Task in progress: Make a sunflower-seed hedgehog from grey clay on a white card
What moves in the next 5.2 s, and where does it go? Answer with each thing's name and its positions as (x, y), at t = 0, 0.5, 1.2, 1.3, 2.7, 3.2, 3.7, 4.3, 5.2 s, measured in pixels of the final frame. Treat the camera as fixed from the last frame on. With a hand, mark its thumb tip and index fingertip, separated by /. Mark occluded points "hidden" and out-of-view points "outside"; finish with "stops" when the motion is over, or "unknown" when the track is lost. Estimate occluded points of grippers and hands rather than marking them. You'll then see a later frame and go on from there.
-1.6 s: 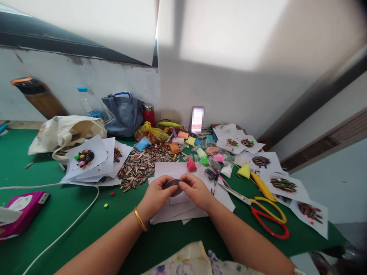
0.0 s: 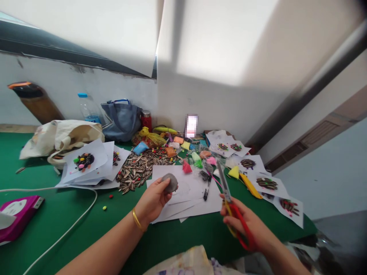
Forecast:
grey clay piece: (170, 183) (170, 185) (171, 186) (171, 186) (175, 186) (176, 186) (185, 184) (186, 185) (183, 187)
scissors with red and yellow handles: (231, 205) (201, 207) (202, 206) (202, 206) (221, 192) (229, 194) stops
left hand: (171, 179)/(171, 178) (175, 182)/(172, 181) (175, 183)/(173, 183) (175, 183)/(174, 183) (178, 187)/(173, 179) (178, 188)/(176, 188) (174, 184)/(172, 177) (174, 202)/(178, 180) (174, 201)/(185, 190)
right hand: (226, 214)/(221, 196) (196, 222)/(191, 195) (194, 217)/(191, 202) (194, 216)/(191, 203) (211, 191)/(206, 183) (179, 186)/(180, 186) (188, 182)/(186, 180) (191, 182)/(189, 181) (187, 185)/(185, 186)

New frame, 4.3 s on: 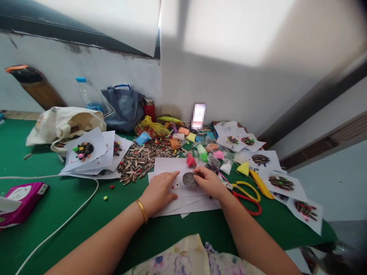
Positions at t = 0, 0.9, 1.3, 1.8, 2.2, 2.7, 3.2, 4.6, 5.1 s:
grey clay piece: (189, 180) (186, 182) (188, 181) (187, 181) (188, 180) (187, 180) (184, 181) (182, 182) (181, 183)
left hand: (175, 196)/(181, 173) (175, 195)/(187, 185) (177, 194)/(188, 187) (177, 194)/(187, 186) (177, 194)/(187, 185) (177, 194)/(187, 186) (176, 195)/(183, 179) (174, 190)/(180, 171) (174, 191)/(179, 171)
right hand: (194, 176)/(192, 175) (189, 180)/(187, 180) (193, 177)/(187, 175) (201, 177)/(194, 173) (193, 185)/(192, 177) (192, 185)/(190, 173) (189, 186)/(183, 175) (182, 193)/(178, 180) (181, 191)/(178, 177)

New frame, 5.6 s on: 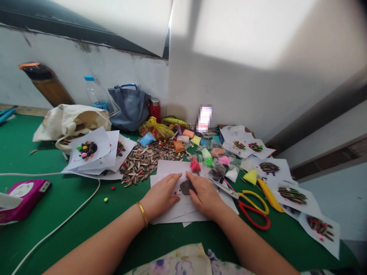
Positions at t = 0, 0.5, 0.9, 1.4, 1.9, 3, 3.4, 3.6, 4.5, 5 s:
left hand: (177, 196)/(183, 175) (177, 196)/(183, 176) (178, 196)/(184, 177) (178, 197)/(184, 177) (178, 199)/(184, 177) (178, 198)/(184, 178) (178, 199)/(184, 178) (178, 198)/(185, 178) (186, 200)/(186, 182) (188, 206)/(190, 185)
right hand: (191, 191)/(186, 174) (196, 190)/(186, 176) (199, 201)/(190, 188) (192, 210)/(186, 190) (190, 212)/(183, 194) (184, 206)/(180, 189) (191, 207)/(187, 189) (187, 212)/(185, 190) (198, 194)/(190, 186) (195, 194)/(190, 182)

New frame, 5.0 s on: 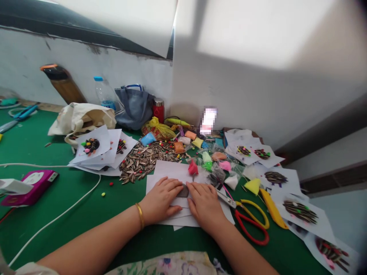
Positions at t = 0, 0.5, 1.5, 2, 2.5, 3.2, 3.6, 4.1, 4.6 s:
left hand: (180, 209)/(185, 188) (178, 203)/(182, 179) (172, 198)/(180, 184) (172, 199)/(182, 183) (173, 196)/(182, 186) (173, 197)/(181, 181) (172, 197)/(179, 179) (172, 197)/(174, 177) (173, 198)/(173, 179)
right hand: (189, 198)/(186, 185) (187, 197)/(185, 183) (192, 204)/(187, 190) (187, 200)/(186, 185) (193, 203)/(185, 193) (184, 194)/(186, 175) (179, 194)/(181, 174) (178, 195)/(175, 184) (174, 199)/(171, 189)

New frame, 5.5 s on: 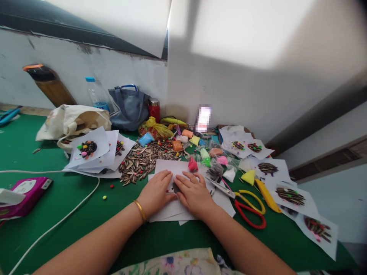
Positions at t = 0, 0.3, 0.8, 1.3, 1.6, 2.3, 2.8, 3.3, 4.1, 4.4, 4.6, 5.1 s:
grey clay piece: (178, 186) (181, 186) (180, 186) (177, 188) (183, 187) (186, 187) (181, 186) stops
left hand: (176, 193)/(176, 176) (175, 195)/(181, 180) (175, 195)/(181, 177) (175, 194)/(180, 175) (175, 195)/(183, 180) (176, 197)/(190, 187) (175, 197)/(183, 176) (176, 198)/(181, 175) stops
right hand: (178, 192)/(174, 180) (187, 188)/(182, 179) (185, 198)/(180, 185) (177, 207)/(174, 187) (189, 192)/(185, 179) (191, 197)/(186, 186) (189, 201)/(181, 191) (183, 207)/(178, 189) (176, 190)/(176, 171) (180, 187)/(181, 170) (180, 190)/(180, 187) (180, 198)/(176, 196)

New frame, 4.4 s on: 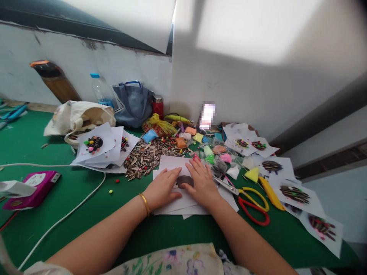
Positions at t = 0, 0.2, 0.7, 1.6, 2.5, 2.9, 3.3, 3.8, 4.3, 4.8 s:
left hand: (180, 193)/(183, 170) (180, 193)/(183, 169) (182, 194)/(182, 170) (180, 194)/(182, 169) (180, 194)/(183, 172) (180, 195)/(183, 177) (179, 195)/(186, 177) stops
right hand: (184, 183)/(184, 166) (184, 186)/(183, 183) (183, 193)/(179, 191) (189, 191)/(182, 184) (191, 182)/(186, 174) (191, 183)/(186, 176) (196, 182)/(190, 177) (194, 188)/(193, 173) (193, 184)/(194, 168) (185, 185)/(188, 168)

